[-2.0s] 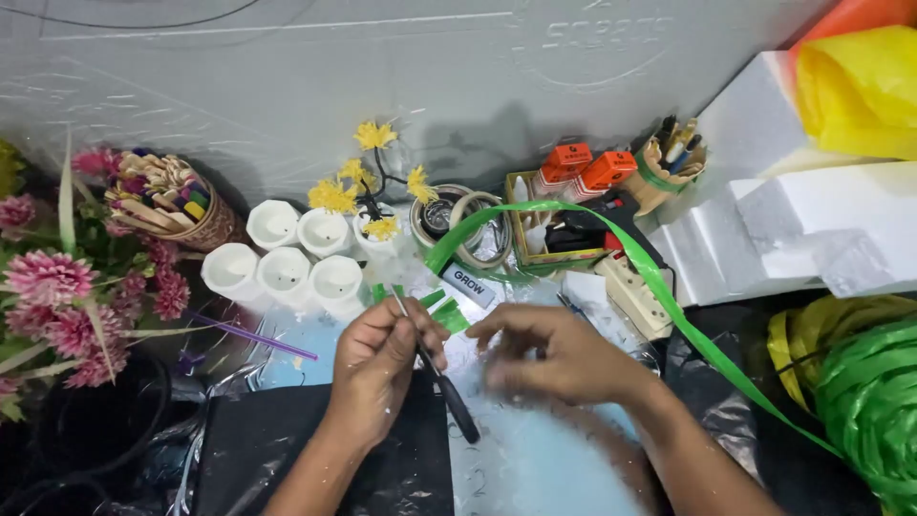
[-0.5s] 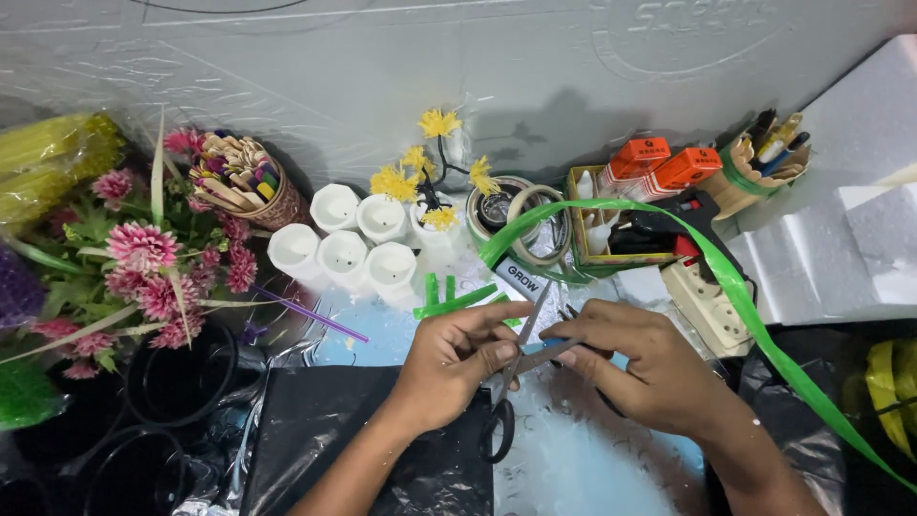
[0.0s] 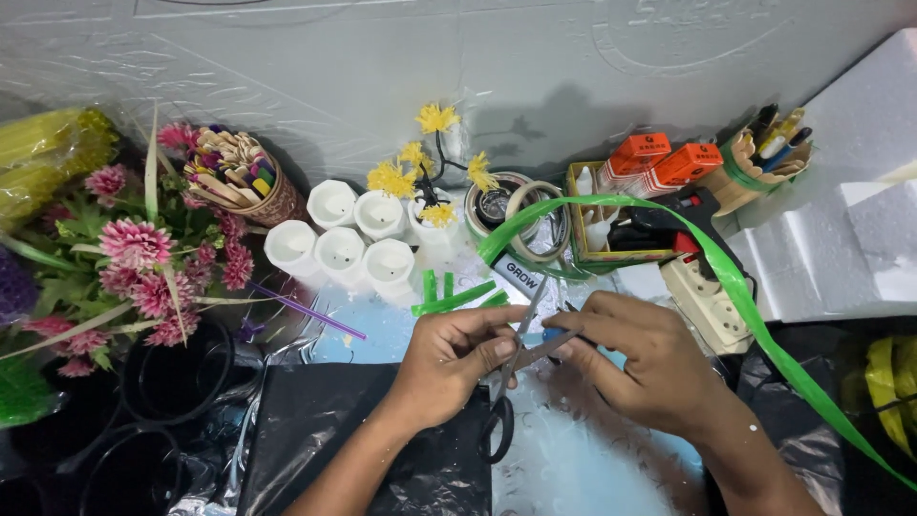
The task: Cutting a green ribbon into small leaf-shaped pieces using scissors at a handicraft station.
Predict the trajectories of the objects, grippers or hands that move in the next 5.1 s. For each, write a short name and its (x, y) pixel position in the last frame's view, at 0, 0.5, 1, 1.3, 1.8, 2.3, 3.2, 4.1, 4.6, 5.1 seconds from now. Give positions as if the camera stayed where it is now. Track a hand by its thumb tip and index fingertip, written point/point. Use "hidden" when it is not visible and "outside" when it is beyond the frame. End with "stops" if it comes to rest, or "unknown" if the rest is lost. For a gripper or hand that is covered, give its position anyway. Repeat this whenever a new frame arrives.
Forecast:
black-handled scissors: (510, 365) (510, 363) (509, 362) (510, 341) (523, 357) (526, 351) (514, 336) stops
blue craft knife: (553, 335) (553, 336) (570, 305) (634, 300) (622, 306) (625, 302) (556, 312) (554, 318) (559, 312) (552, 317)
left hand: (514, 340)/(528, 311) (515, 340)/(527, 312) (514, 341)/(527, 312) (511, 331)/(513, 304) (521, 342)/(515, 274) (530, 351)/(530, 355) (516, 339)/(510, 347) (515, 339)/(515, 342) stops
right hand: (563, 345)/(547, 321) (559, 344)/(544, 324) (572, 315)/(564, 294) (577, 318)/(576, 289) (564, 308)/(570, 321) (567, 301)/(571, 315) (549, 315)/(556, 308) (545, 324)/(555, 316) (542, 314)/(556, 300) (535, 318)/(550, 306)

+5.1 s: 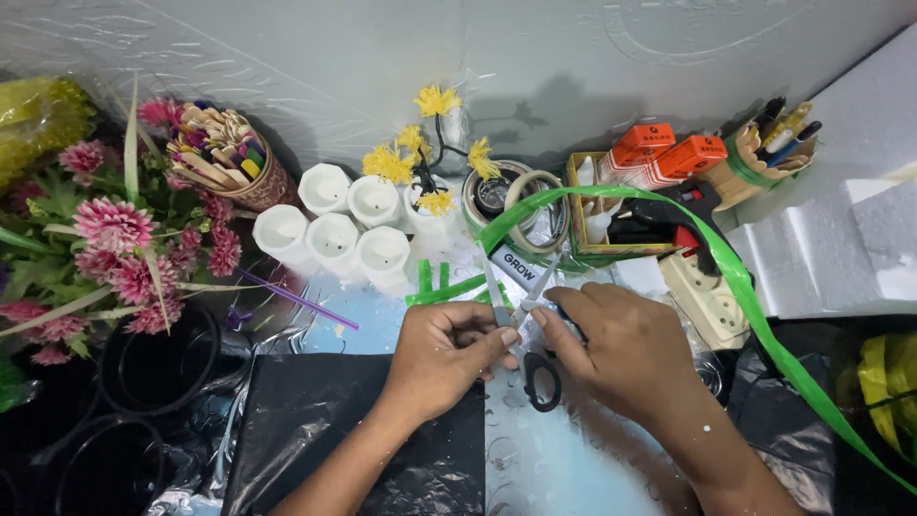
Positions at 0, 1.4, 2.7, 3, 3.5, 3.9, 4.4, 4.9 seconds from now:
black-handled scissors: (512, 330) (525, 352) (512, 330) (513, 330) (511, 329) (510, 332) stops
left hand: (510, 337)/(510, 332) (529, 349)/(533, 355) (514, 331)/(530, 338) (513, 331)/(527, 337) (511, 331)/(524, 340) (512, 331)/(525, 345) (510, 336)/(518, 356) (510, 335)/(515, 358)
right hand: (535, 311)/(550, 299) (574, 320)/(561, 307) (551, 320)/(556, 317) (545, 323)/(550, 319) (551, 314)/(557, 313) (553, 308)/(564, 307) stops

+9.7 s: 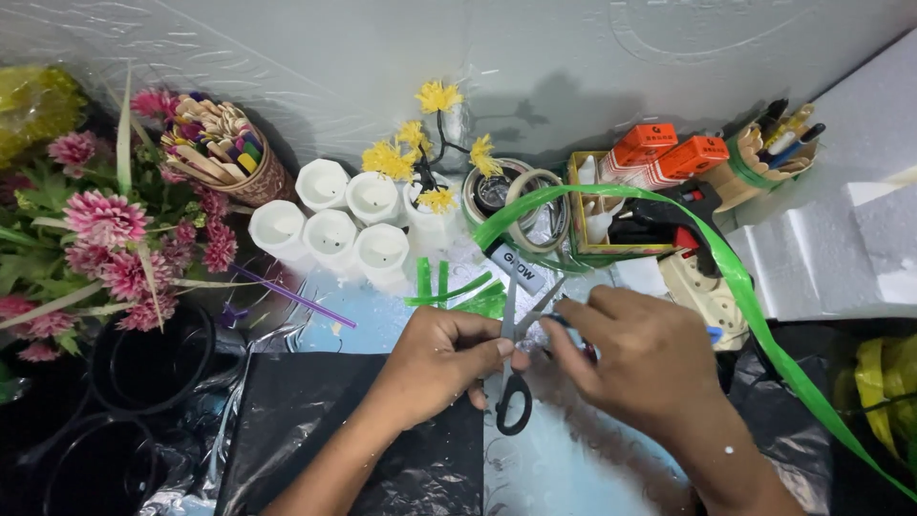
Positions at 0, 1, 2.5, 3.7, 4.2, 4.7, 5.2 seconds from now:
blue craft knife: (566, 322) (644, 298) (584, 323) (580, 330) (605, 332) stops
left hand: (511, 342)/(513, 364) (516, 342)/(510, 333) (507, 342)/(498, 308) stops
right hand: (546, 322)/(564, 321) (582, 300)/(590, 310) (543, 311)/(586, 331) (538, 316)/(578, 332) (524, 326)/(569, 347) (545, 307)/(588, 327) (525, 322)/(565, 341)

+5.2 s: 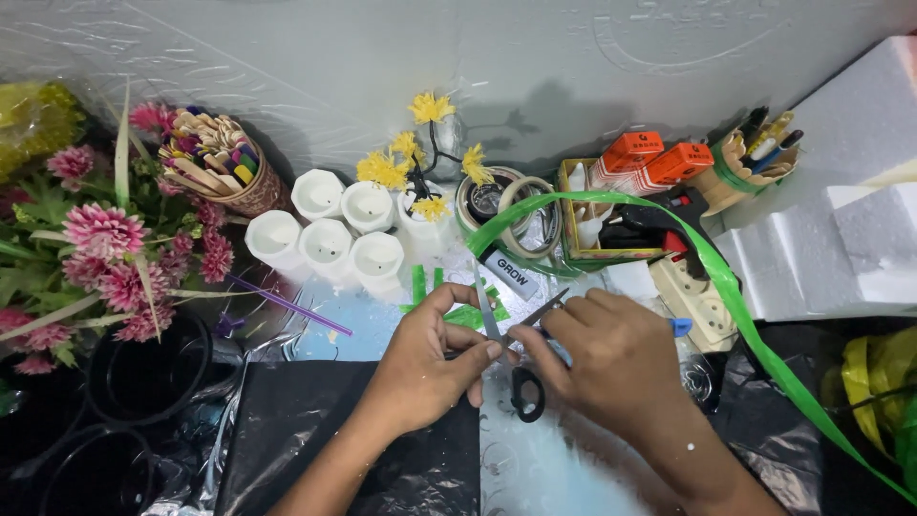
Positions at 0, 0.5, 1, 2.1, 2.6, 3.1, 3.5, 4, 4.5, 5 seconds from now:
black-handled scissors: (502, 344) (502, 341) (510, 346) (481, 306) (458, 304) (499, 327) (496, 347) (554, 357) (528, 410) (527, 413)
blue craft knife: (590, 333) (631, 304) (621, 304) (619, 290) (636, 305) (619, 320) (592, 346) stops
long green ribbon: (719, 277) (719, 277) (719, 277) (719, 277) (719, 277) (719, 277) (719, 277) (719, 277) (719, 277) (723, 295)
left hand: (499, 344)/(491, 312) (501, 340)/(485, 305) (509, 347)/(497, 314) (477, 309)/(483, 309) (449, 294)/(464, 295) (486, 326)/(484, 332) (491, 337)/(481, 335) (449, 317)/(453, 296) (444, 334)/(444, 322) (442, 324)/(450, 307)
right hand: (517, 326)/(556, 344) (588, 299)/(599, 312) (564, 293)/(582, 309) (608, 306)/(598, 255) (649, 318)/(638, 313) (543, 343)/(513, 327) (549, 405)/(497, 344) (577, 376)/(537, 349) (573, 442)/(543, 412) (531, 254)/(537, 233)

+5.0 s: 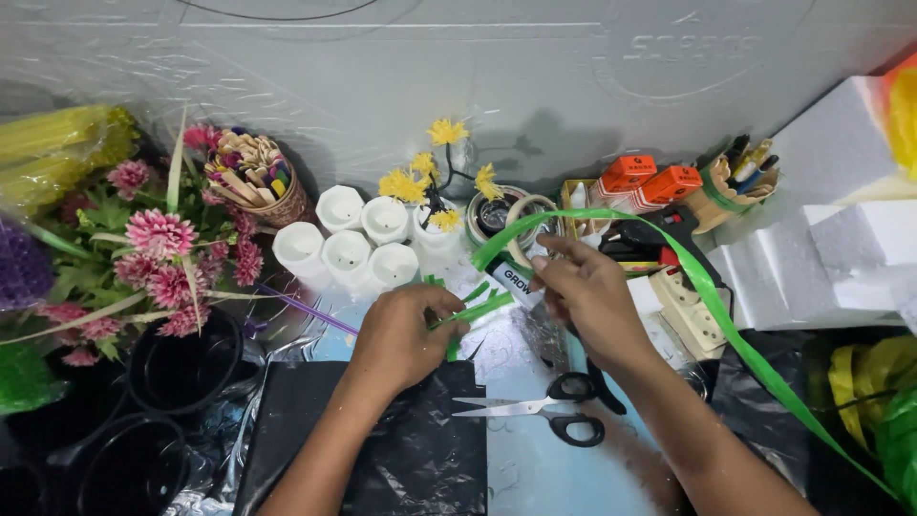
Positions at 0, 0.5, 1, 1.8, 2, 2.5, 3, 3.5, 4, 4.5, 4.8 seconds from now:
long green ribbon: (706, 294) (710, 290) (711, 310) (717, 303) (720, 303) (712, 307) (746, 294) (726, 301) (722, 306) (710, 317) (705, 319)
short green ribbon piece: (479, 308) (483, 290) (483, 281) (487, 293) (489, 296) (497, 296) (471, 280) (474, 295) (473, 272) (489, 315) (494, 311)
left hand: (453, 324)/(461, 309) (456, 298)/(461, 292) (463, 286)/(461, 288) (459, 287)/(461, 296) (471, 301)/(472, 297) (481, 313)/(486, 290) (443, 290)/(452, 286) (452, 303)/(459, 292) (445, 299)/(451, 295) (477, 321)/(480, 298) (486, 322)/(484, 300)
right hand: (535, 260)/(540, 243) (529, 217)/(532, 219) (518, 255)/(520, 281) (531, 259)/(524, 267) (528, 263)/(523, 269) (527, 272)/(520, 271) (561, 256)/(557, 260) (551, 264)/(551, 278) (564, 272)/(562, 265) (543, 277)/(532, 291) (534, 278)/(538, 289)

